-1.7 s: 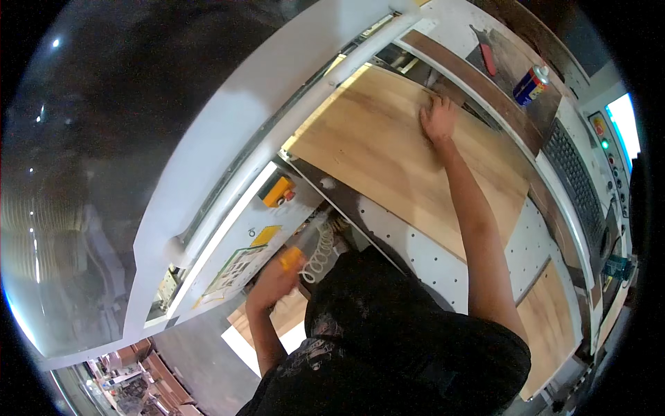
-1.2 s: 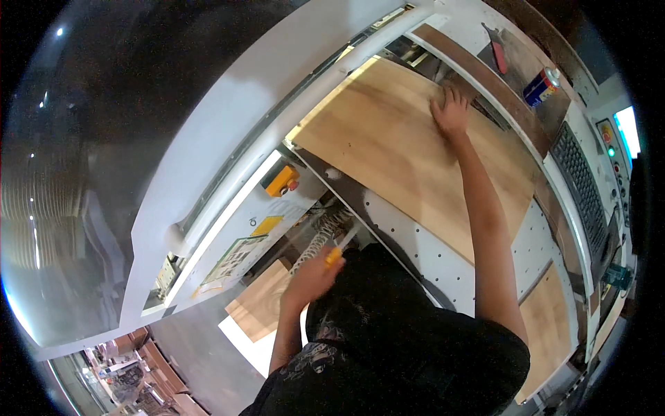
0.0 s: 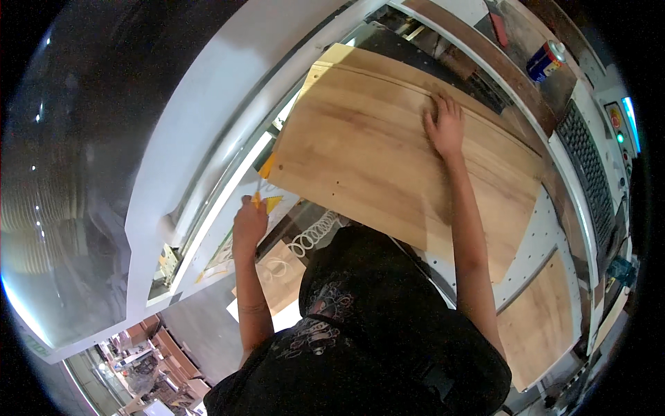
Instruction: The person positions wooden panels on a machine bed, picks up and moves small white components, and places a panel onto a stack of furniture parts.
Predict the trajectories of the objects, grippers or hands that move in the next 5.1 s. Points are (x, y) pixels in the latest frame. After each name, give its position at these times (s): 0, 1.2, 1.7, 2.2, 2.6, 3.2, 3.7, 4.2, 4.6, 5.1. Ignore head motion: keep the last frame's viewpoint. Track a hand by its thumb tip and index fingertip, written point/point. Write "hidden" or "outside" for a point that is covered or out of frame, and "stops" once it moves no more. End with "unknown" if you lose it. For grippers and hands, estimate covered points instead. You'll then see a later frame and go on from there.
drilled wood-grain panel: (405, 166) (411, 167) (408, 166) (409, 157) (416, 160) (420, 166) (402, 181) (408, 192) (427, 219) (471, 301)
brown backing board: (426, 81) (445, 87) stops
yellow air blow gun: (257, 201) (383, 137) (259, 200) (157, 263) (177, 236) (177, 236) hidden hidden hidden hidden
left hand: (265, 200)/(253, 205) (398, 143)/(385, 143) (271, 197)/(264, 198) (154, 250)/(152, 230) (163, 268)/(147, 272) (310, 154)/(300, 139) (300, 110)/(298, 100) (297, 96)/(299, 108) (292, 92)/(288, 101) (336, 149)/(329, 150)
right hand: (429, 111)/(436, 96) (530, 205)/(539, 203) (530, 196)/(538, 193) (529, 188)/(538, 190) (513, 218)/(530, 217) (491, 255)/(510, 255) (418, 287)/(442, 296) (423, 288)/(439, 297) (450, 297)/(453, 295) (467, 351)/(469, 347)

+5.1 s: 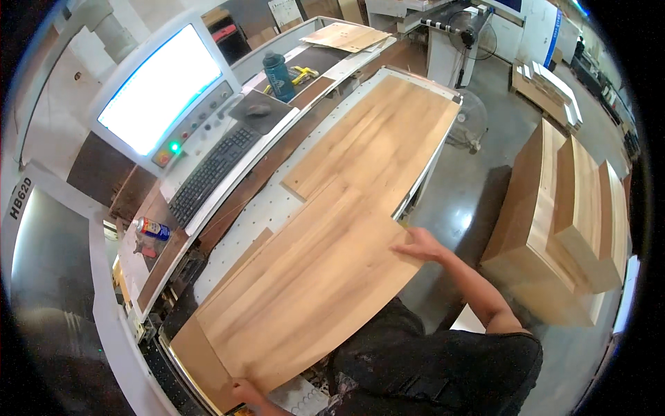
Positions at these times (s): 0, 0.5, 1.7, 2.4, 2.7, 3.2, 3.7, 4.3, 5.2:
drilled wood-grain panel: (312, 286) (364, 192) (377, 152) (376, 145) stops
plain wood-grain panel: (421, 408) (421, 408) (421, 408) (421, 408) (421, 408) (421, 408) (421, 408) (415, 398) (423, 391)
left hand: (235, 379)/(240, 383) (289, 322)/(280, 325) (344, 240)/(325, 228) (343, 226)/(330, 214) (347, 235)/(345, 224) (395, 363)/(392, 351) (410, 387)/(411, 381) (412, 378)/(418, 370) (422, 367)/(427, 361)
right hand: (393, 249)/(402, 238) (432, 160)/(448, 145) (423, 161)/(427, 158) outside (330, 408)/(326, 408) outside (409, 415)/(409, 415) (372, 407)/(367, 412) (380, 392)/(373, 390)

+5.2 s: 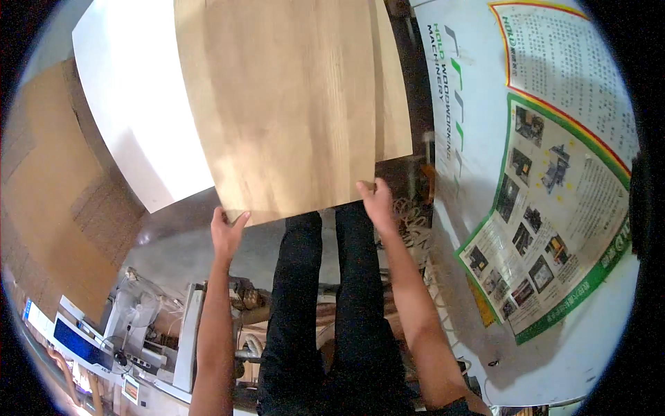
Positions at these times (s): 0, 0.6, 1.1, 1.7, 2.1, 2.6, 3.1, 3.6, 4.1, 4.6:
plain wood-grain panel: (281, 94) (291, 103) (360, 93) (393, 81) (389, 105) (267, 310) (244, 408) (328, 415) (368, 415) outside
left hand: (247, 213)/(233, 214) (289, 298)/(276, 306) (327, 318)/(321, 324) (317, 244)/(316, 243) (324, 253)/(338, 251) (279, 407)/(288, 393) outside outside/(425, 413) outside outside
right hand: (357, 184)/(367, 183) (343, 161)/(344, 159) outside outside (467, 10)/(456, 5) (279, 348)/(285, 295) outside outside outside outside

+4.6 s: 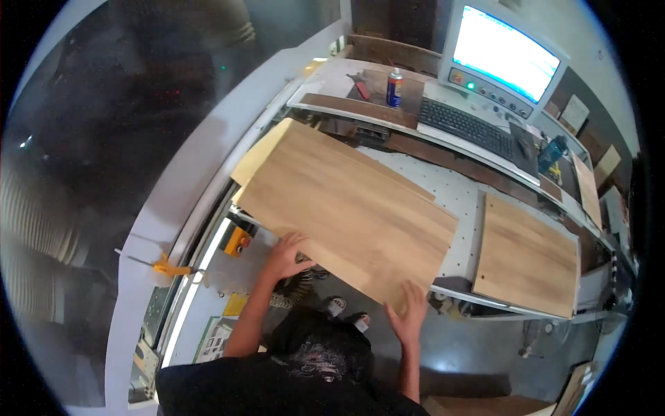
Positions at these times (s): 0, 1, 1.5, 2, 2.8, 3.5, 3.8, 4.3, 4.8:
plain wood-grain panel: (348, 213) (339, 190) (335, 176) (330, 172) (336, 172) (338, 169) (335, 169) (316, 164) (318, 166)
left hand: (312, 264)/(307, 239) (329, 243)/(324, 225) (297, 206)/(283, 191) (294, 202)/(259, 188) (289, 202)/(261, 191) (274, 196)/(255, 181) (274, 196)/(255, 180) (261, 190)/(247, 181) (243, 182)/(237, 185)
right hand: (389, 304)/(404, 285) (403, 261)/(404, 236) (373, 234)/(376, 212) (378, 231)/(393, 213) (396, 241)/(413, 218) (377, 227)/(396, 205) (377, 223)/(403, 205) (371, 204)/(390, 208) (359, 222)/(378, 196)

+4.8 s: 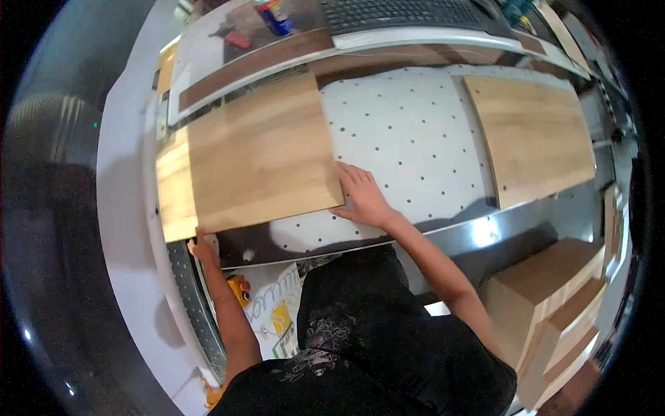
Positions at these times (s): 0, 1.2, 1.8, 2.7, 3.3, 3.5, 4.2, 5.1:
left hand: (198, 228)/(195, 230) (193, 239)/(192, 239) (193, 238)/(190, 238) (205, 217)/(204, 225) (257, 251)/(245, 245) (369, 278)/(367, 266) (492, 229)/(482, 220) (562, 195)/(557, 195)
right hand: (336, 207)/(339, 164) (336, 207)/(340, 163) (333, 207)/(338, 163) (328, 205)/(338, 158) (426, 288)/(433, 279) (435, 345)/(440, 341) (526, 277)/(525, 275) (592, 251)/(593, 250)

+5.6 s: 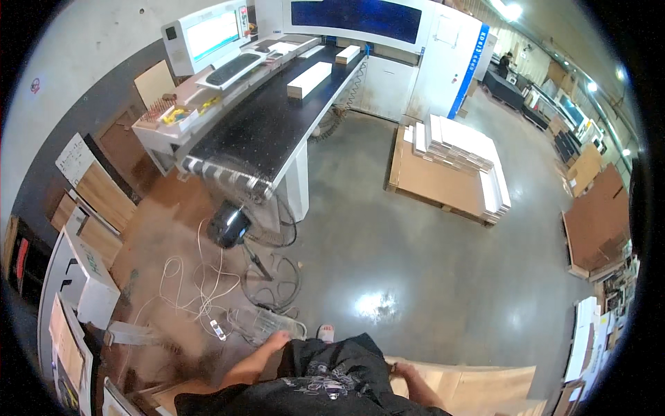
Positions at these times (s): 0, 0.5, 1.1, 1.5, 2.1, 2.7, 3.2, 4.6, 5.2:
blue air blow gun: hidden (367, 50) (367, 50) (367, 50) (367, 50) (367, 50) (368, 51) (354, 46) (348, 42)
left hand: (290, 337)/(289, 337) (319, 273)/(317, 277) (331, 191)/(332, 194) (354, 98)/(352, 99) (348, 76)/(344, 75) (345, 77)/(341, 76) (322, 66)/(315, 64) (320, 69)/(314, 67) (325, 60)/(313, 59)
right hand: (391, 373)/(394, 368) (397, 283)/(396, 287) (399, 156)/(399, 160) (397, 164)/(397, 170) (397, 99)/(396, 103) (369, 63)/(370, 60) (367, 55)/(367, 57) (356, 47)/(359, 53) (348, 40)/(348, 48)

